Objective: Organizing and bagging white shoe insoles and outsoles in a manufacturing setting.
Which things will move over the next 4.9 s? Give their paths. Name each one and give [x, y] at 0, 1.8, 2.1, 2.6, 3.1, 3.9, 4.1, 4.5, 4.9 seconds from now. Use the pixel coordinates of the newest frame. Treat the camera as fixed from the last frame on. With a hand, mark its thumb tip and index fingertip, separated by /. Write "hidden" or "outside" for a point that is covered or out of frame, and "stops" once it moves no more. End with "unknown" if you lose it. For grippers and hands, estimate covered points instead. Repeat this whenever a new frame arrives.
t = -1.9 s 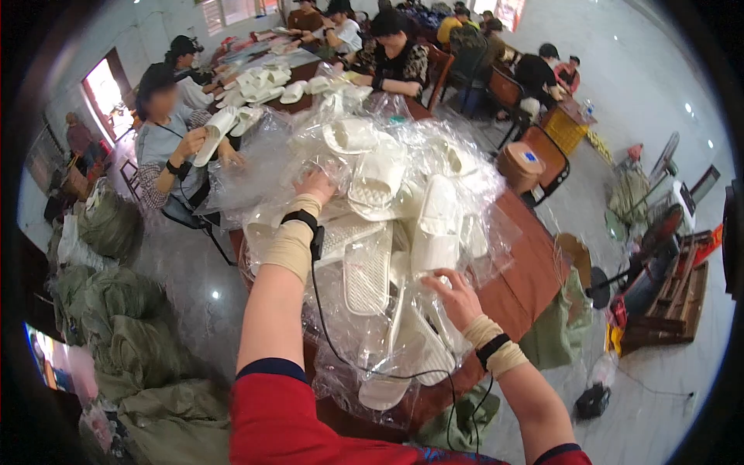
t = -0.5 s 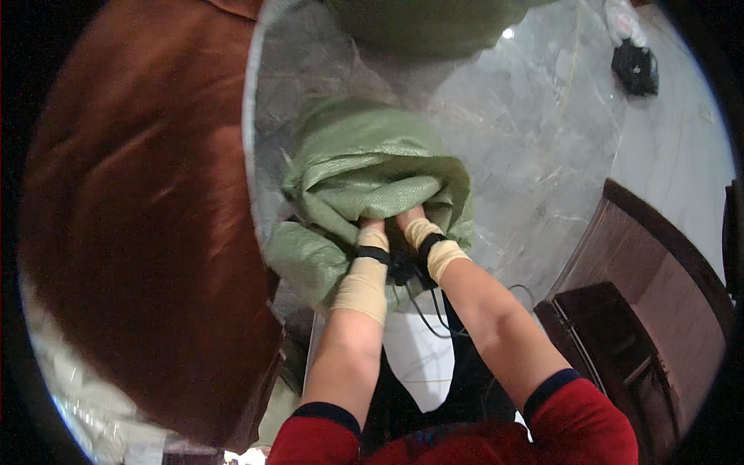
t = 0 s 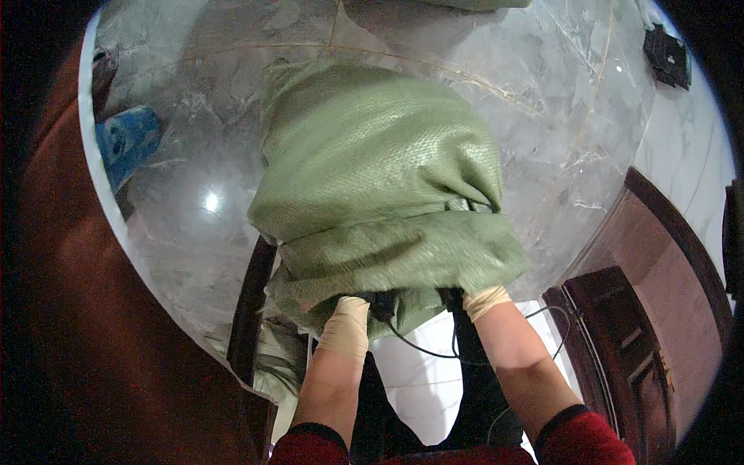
green woven sack: [384, 192] [382, 253] [382, 253] [382, 253] [369, 214] [371, 156] [406, 152] [400, 149] [391, 132]

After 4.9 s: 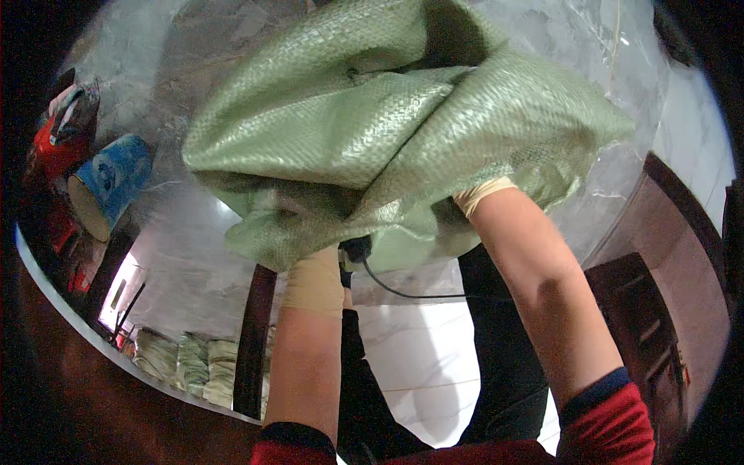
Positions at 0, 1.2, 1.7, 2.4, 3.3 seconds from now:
green woven sack: [389, 134] [365, 224] outside outside hidden
left hand: [357, 190]/[350, 186] outside unknown

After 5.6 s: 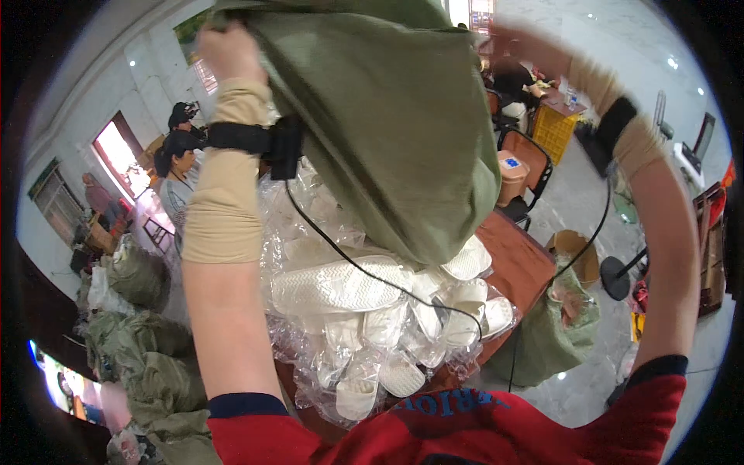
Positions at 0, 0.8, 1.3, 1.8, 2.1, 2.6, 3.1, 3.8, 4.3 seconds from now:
green woven sack: [378, 122] [255, 197] [275, 235] [374, 261] [376, 243] [191, 175] [176, 285] [258, 314] [198, 339]
left hand: [238, 11]/[234, 6] [184, 76]/[172, 49] [281, 180]/[280, 143] [354, 276]/[366, 243] [316, 208]/[322, 195] [77, 236]/[81, 221] [120, 354]/[125, 346] [226, 355]/[227, 352] [176, 343]/[169, 341]
right hand: [511, 68]/[481, 37] [452, 93]/[433, 87] [450, 196]/[456, 186] [454, 202]/[459, 182] [467, 189]/[466, 186] [459, 205]/[462, 192] [474, 207]/[477, 193] [489, 208]/[494, 196] [492, 236]/[498, 225]

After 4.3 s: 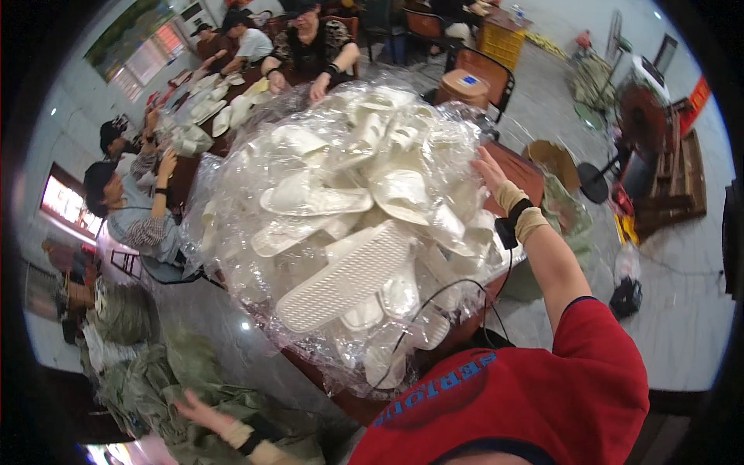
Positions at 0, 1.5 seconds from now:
left hand: [186, 394]/[178, 395] [541, 289]/[536, 283]
right hand: [472, 163]/[473, 149] [656, 306]/[656, 297]

